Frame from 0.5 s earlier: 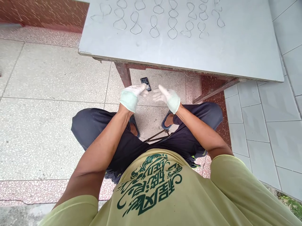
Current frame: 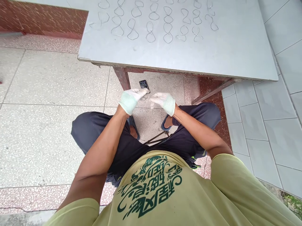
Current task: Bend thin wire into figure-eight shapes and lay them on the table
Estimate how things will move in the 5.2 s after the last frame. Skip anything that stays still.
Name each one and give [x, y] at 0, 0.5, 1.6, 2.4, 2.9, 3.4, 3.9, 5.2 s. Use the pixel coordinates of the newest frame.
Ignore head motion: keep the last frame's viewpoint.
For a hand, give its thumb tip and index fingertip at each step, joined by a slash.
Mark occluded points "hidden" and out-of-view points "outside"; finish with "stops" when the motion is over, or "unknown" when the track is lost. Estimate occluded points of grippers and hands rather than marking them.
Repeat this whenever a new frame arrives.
thin dark wire: [149, 92] [149, 96] [150, 96] [151, 97] [152, 94] stops
left hand: [150, 90]/[147, 95] [151, 95]/[145, 102] [153, 97]/[145, 101] [152, 101]/[144, 105] [150, 101]/[147, 104] [160, 98]/[154, 97] [155, 93]/[151, 95] [153, 94]/[151, 95]
right hand: [148, 99]/[150, 101] [148, 99]/[151, 101] [150, 96]/[153, 100] [151, 96]/[155, 99] [156, 90]/[154, 93] [156, 88]/[151, 89] [158, 89]/[152, 90] [154, 93]/[150, 95]

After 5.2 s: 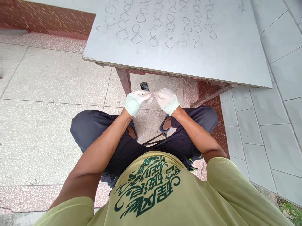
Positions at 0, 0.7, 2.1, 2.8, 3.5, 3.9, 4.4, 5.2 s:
left hand: [153, 95]/[151, 97] [155, 96]/[153, 99] [153, 96]/[151, 97] [156, 99]/[152, 100] [157, 101]/[154, 101] [151, 90]/[154, 96] [155, 100]/[156, 94] [156, 99]/[152, 98]
right hand: [155, 95]/[150, 97] [155, 97]/[154, 101] [156, 93]/[156, 98] [155, 97]/[153, 102] [155, 96]/[157, 103] [153, 96]/[156, 104] [153, 97]/[157, 104] [151, 98]/[154, 106]

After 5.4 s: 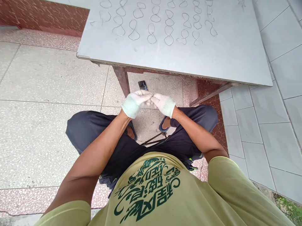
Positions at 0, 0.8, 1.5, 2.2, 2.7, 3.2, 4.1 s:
left hand: [154, 96]/[151, 97] [155, 97]/[151, 97] [155, 96]/[152, 97] [153, 99]/[152, 92] [150, 96]/[149, 88] [153, 96]/[150, 88] [150, 93]/[148, 85]

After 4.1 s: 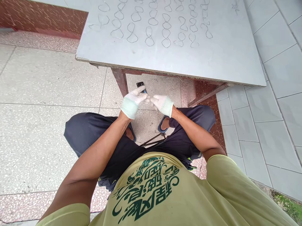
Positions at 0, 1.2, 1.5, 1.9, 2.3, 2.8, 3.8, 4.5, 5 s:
thin dark wire: [149, 96] [149, 99] [147, 102] [146, 99] [146, 98] [146, 97] [148, 92] [148, 94] [149, 95]
left hand: [148, 94]/[146, 87] [148, 92]/[150, 93] [151, 94]/[147, 97] [151, 92]/[146, 94] [149, 89]/[144, 93] [149, 91]/[143, 96] [143, 92]/[142, 86] [146, 96]/[150, 98] [147, 97]/[151, 97]
right hand: [151, 99]/[153, 106] [149, 104]/[155, 111] [145, 106]/[155, 114] [145, 97]/[155, 112] [143, 94]/[154, 109] [147, 99]/[149, 103] [152, 93]/[149, 95] [150, 94]/[149, 95] [150, 96]/[150, 101]

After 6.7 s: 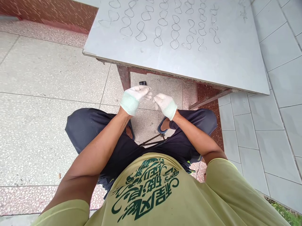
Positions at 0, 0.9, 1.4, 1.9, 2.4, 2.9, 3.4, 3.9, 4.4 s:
thin dark wire: [152, 95] [153, 97] [153, 99] [154, 99] [169, 60] [167, 25] [167, 16] [167, 14] [171, 24]
left hand: [152, 87]/[149, 91] [151, 96]/[153, 98] [150, 98]/[152, 99] [153, 96]/[156, 97] [155, 58]/[154, 57] [166, 32]/[161, 46] [171, 31]/[160, 41] [165, 27]/[157, 38] [167, 26]/[164, 36]
right hand: [152, 97]/[153, 103] [151, 100]/[154, 106] [152, 102]/[155, 107] [153, 100]/[155, 106] [167, 68]/[164, 79] [170, 50]/[171, 59] [168, 31]/[167, 43] [165, 31]/[166, 44] [169, 38]/[166, 45]

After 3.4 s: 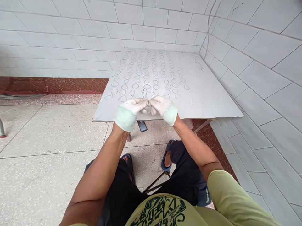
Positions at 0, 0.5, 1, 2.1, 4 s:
thin dark wire: [147, 96] [147, 91] [152, 93] [157, 94] [151, 92]
left hand: [151, 103]/[146, 108] [148, 97]/[144, 103] [149, 96]/[149, 99] [160, 103]/[157, 110] [147, 97]/[148, 103]
right hand: [149, 101]/[150, 108] [149, 99]/[150, 106] [153, 99]/[151, 104] [153, 99]/[151, 102] [158, 89]/[158, 98]

